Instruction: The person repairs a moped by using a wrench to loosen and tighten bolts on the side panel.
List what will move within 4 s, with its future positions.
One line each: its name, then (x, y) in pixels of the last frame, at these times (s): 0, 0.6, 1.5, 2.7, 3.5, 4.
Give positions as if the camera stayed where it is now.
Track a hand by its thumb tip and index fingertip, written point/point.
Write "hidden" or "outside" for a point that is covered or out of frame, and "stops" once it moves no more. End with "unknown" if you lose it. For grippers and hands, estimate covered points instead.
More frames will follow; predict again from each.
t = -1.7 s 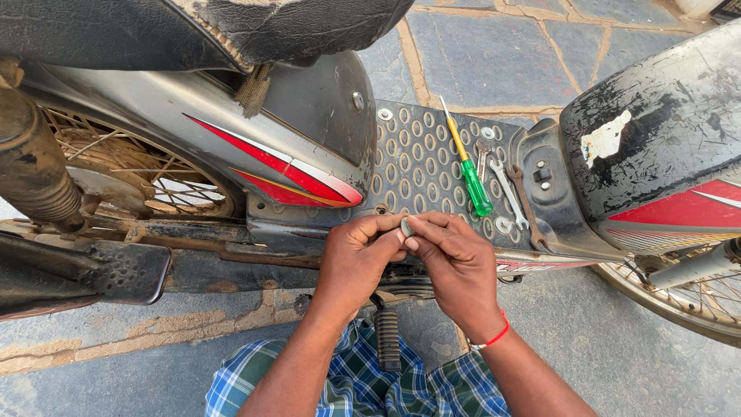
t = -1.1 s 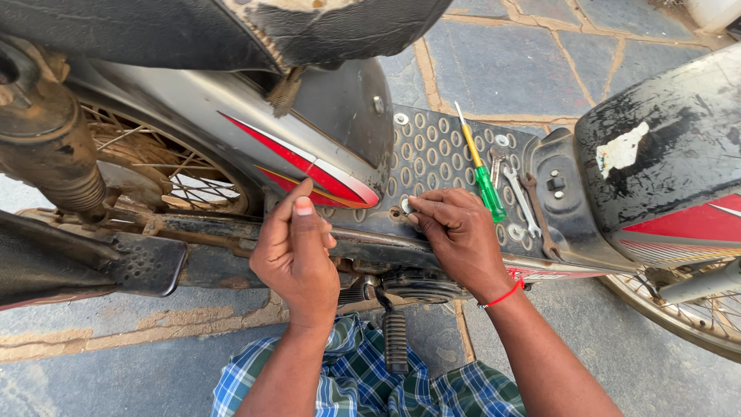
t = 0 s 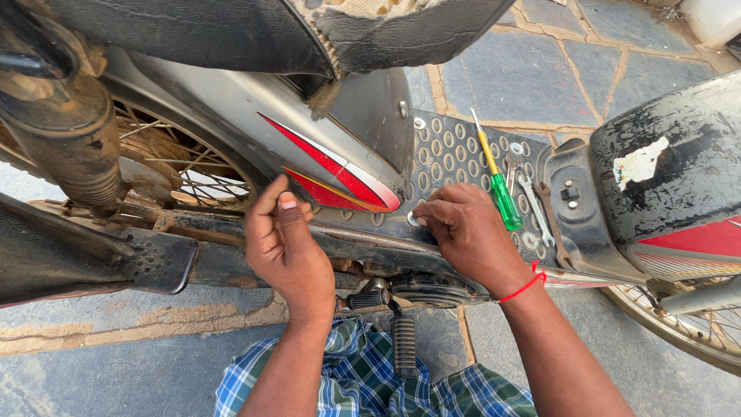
left hand: (288, 200)/(288, 183) (285, 195)/(246, 176) (296, 197)/(256, 179) (300, 197)/(261, 179) (304, 197)/(266, 179) (315, 199)/(277, 178)
right hand: (426, 219)/(417, 213) (417, 221)/(413, 216) (423, 207)/(423, 201) (419, 220)/(412, 213) (417, 221)/(417, 217) (411, 222)/(416, 216)

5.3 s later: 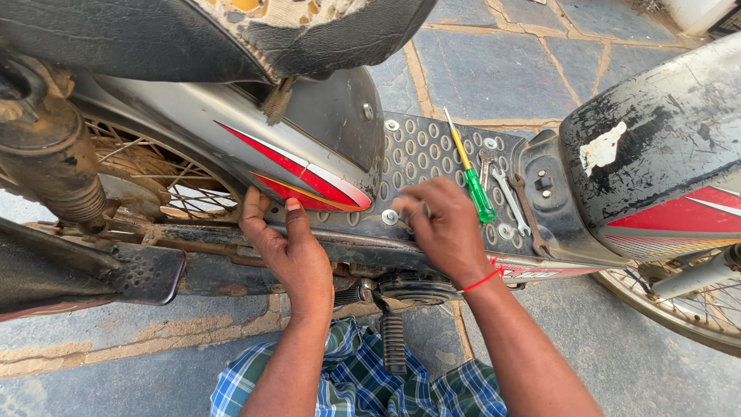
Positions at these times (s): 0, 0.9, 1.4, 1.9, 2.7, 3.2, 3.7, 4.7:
green and yellow screwdriver: (469, 169) (538, 272) hidden hidden (486, 200) (469, 194) stops
silver open-end wrench: (511, 200) (511, 200) (511, 200) (511, 200) (511, 200) (517, 203) (513, 206) (448, 233)
left hand: (293, 203)/(260, 187) (292, 207)/(258, 189) (293, 206)/(258, 187) (281, 206)/(242, 186) (296, 213)/(259, 193) (298, 213)/(256, 193) (364, 237)/(344, 218) (377, 239)/(372, 236)
right hand: (403, 203)/(405, 194) (554, 296)/(526, 265) unknown

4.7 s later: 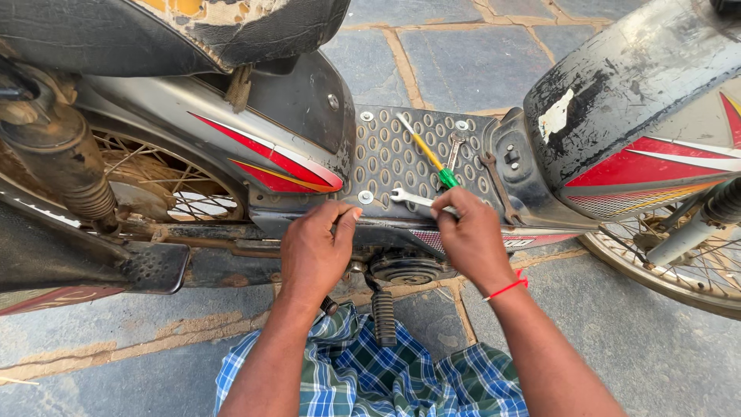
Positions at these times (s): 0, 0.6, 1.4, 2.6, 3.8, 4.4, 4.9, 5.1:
silver open-end wrench: (421, 200) (396, 191) (387, 183) (366, 211) (394, 180) (389, 173) stops
left hand: (358, 213)/(355, 212) (345, 215)/(353, 183) (354, 218)/(358, 178) stops
right hand: (442, 212)/(440, 208) (420, 204)/(410, 190) (414, 189)/(397, 180) (375, 245)/(380, 209) (434, 184)/(421, 176) (430, 177)/(410, 166) (418, 177)/(396, 165) (419, 178)/(392, 167)

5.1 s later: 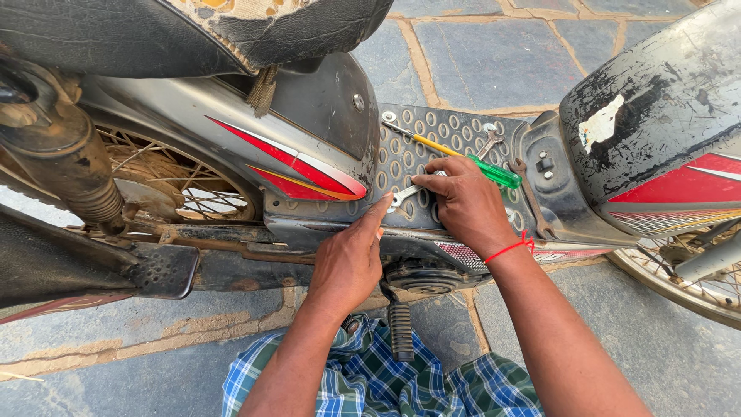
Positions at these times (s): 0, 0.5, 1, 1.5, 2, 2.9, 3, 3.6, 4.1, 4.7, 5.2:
silver open-end wrench: (416, 189) (415, 195) (414, 207) (409, 223) (442, 216) (423, 189) (419, 190) (415, 191) (419, 199) (424, 211) (555, 222)
left hand: (377, 236)/(386, 191) (376, 235)/(385, 191) (375, 247)/(389, 201) (398, 240)/(383, 201) (396, 241)/(378, 200) (398, 242)/(379, 203) (398, 242)/(379, 203) (398, 242)/(387, 203) (398, 241)/(388, 202) (400, 247)/(383, 199) (468, 266)/(467, 235)
right hand: (444, 191)/(415, 179) (435, 200)/(415, 188) (434, 215)/(419, 202) (424, 250)/(422, 224) (470, 224)/(459, 214) (449, 192)/(434, 180) (447, 190)/(430, 177) (439, 190)/(422, 179) (441, 203)/(428, 192) (450, 219)/(440, 211) (580, 236)/(572, 222)

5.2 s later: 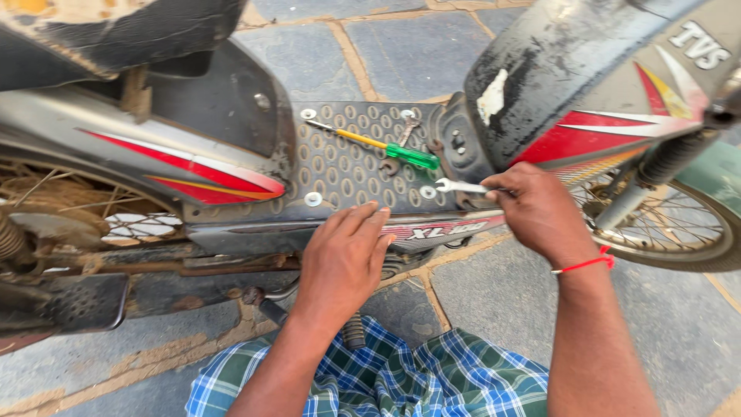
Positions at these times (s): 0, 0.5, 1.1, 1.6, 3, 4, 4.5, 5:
silver open-end wrench: (468, 186) (480, 211) (493, 214) (485, 201) (487, 209) (510, 211) (506, 201) (485, 199)
rusty brown wrench: (446, 168) (446, 168) (446, 168) (446, 168) (446, 168) (450, 176) (391, 163) (333, 150)
left hand: (387, 237)/(382, 208) (433, 197)/(420, 196) (436, 194)/(422, 191) (433, 196)/(421, 192) (428, 197)/(428, 192) (456, 226)/(470, 211) (365, 150)/(375, 131) (386, 196)/(379, 184)
right hand: (490, 195)/(483, 184) (503, 216)/(497, 212) (515, 218)/(509, 216) (506, 208)/(497, 206) (508, 207)/(503, 207) (543, 212)/(533, 211) (531, 203)/(522, 202) (505, 206)/(497, 199)

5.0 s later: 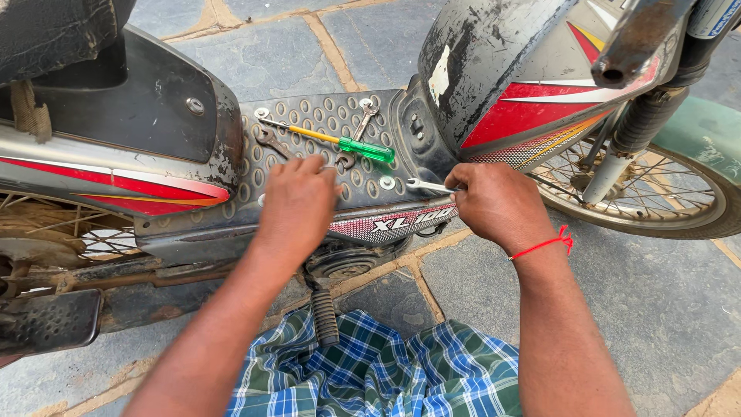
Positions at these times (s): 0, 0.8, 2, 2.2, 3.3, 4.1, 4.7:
silver open-end wrench: (437, 188) (430, 190) (433, 185) (432, 187) (426, 183) (423, 184) (418, 190)
left hand: (338, 193)/(329, 181) (380, 186)/(393, 175) (395, 185)/(386, 182) (391, 184)/(396, 180) (392, 186)/(388, 183) (371, 183)/(388, 172) (371, 185)/(389, 178)
right hand: (456, 193)/(450, 187) (447, 203)/(442, 190) (454, 198)/(447, 190) (451, 198)/(445, 190) (450, 191)/(440, 186) (447, 189)/(436, 185) (438, 203)/(431, 193)

